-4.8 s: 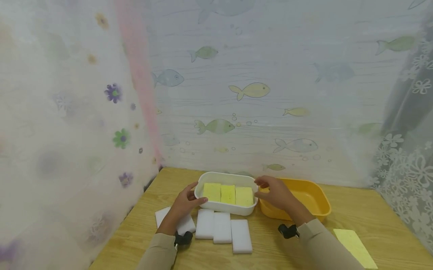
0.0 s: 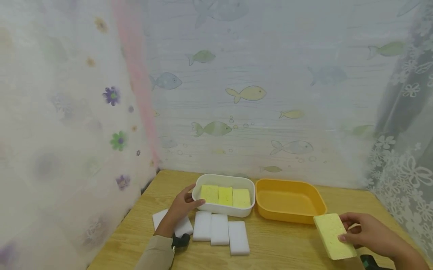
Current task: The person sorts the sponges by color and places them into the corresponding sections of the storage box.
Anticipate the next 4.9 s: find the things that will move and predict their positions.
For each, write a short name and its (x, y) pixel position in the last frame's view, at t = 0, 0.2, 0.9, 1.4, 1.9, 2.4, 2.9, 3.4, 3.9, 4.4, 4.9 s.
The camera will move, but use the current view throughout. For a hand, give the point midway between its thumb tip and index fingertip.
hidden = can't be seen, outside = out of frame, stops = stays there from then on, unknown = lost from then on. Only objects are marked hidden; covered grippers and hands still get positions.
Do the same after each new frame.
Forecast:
yellow sponge: (335, 236) (328, 228) (303, 208) (287, 200) (267, 191) (253, 189) (243, 188) (233, 189) stops
right hand: (334, 226) (330, 220) (307, 201) (290, 193) (271, 187) (257, 185) (247, 184) (238, 185) (238, 189) stops

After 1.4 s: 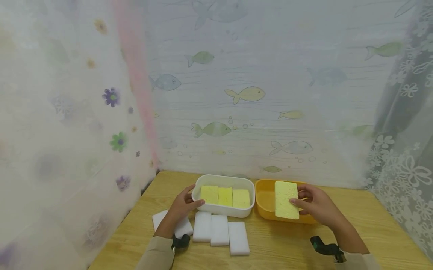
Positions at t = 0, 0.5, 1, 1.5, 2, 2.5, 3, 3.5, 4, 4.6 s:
yellow sponge: (286, 200) (267, 192) (253, 189) (243, 189) (232, 190) (232, 191) (232, 192) stops
right hand: (290, 194) (271, 187) (257, 185) (247, 185) (238, 186) (238, 189) stops

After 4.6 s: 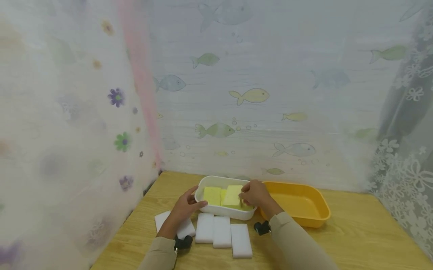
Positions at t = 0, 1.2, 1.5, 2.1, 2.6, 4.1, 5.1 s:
white sponge: (162, 220) (162, 220) (162, 220) (162, 220) (162, 220) (167, 226) (184, 210)
left hand: (200, 192) (202, 193) (202, 193) (202, 194) (199, 189) (161, 226) (179, 209)
right hand: (239, 193) (295, 194) (306, 196) (311, 202) (310, 203) unknown

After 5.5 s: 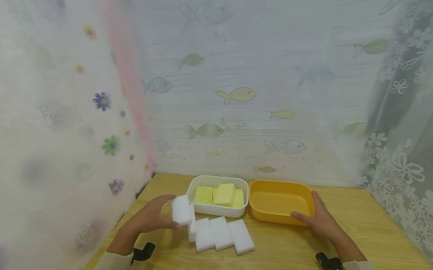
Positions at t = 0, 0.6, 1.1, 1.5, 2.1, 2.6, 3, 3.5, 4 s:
white sponge: (181, 210) (179, 206) (203, 200) (217, 196) (231, 187) (244, 184) (255, 187) (263, 192) (267, 195)
left hand: (175, 210) (174, 205) (198, 199) (212, 197) (225, 187) (238, 185) (248, 187) (257, 191) (261, 194)

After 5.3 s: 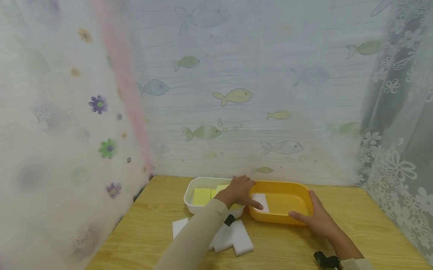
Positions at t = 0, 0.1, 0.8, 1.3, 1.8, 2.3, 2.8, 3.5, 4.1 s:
left hand: (258, 195) (257, 195) (246, 195) (236, 205) (234, 224) (236, 235) stops

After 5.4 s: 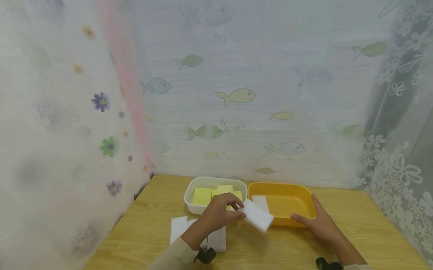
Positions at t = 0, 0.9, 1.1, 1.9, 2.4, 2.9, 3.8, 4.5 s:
white sponge: (256, 215) (265, 196) (266, 195) (265, 196) (264, 198) (267, 200) (264, 202) (263, 202)
left hand: (244, 212) (255, 192) (257, 192) (260, 198) (261, 201) (257, 201) (259, 204) (249, 202)

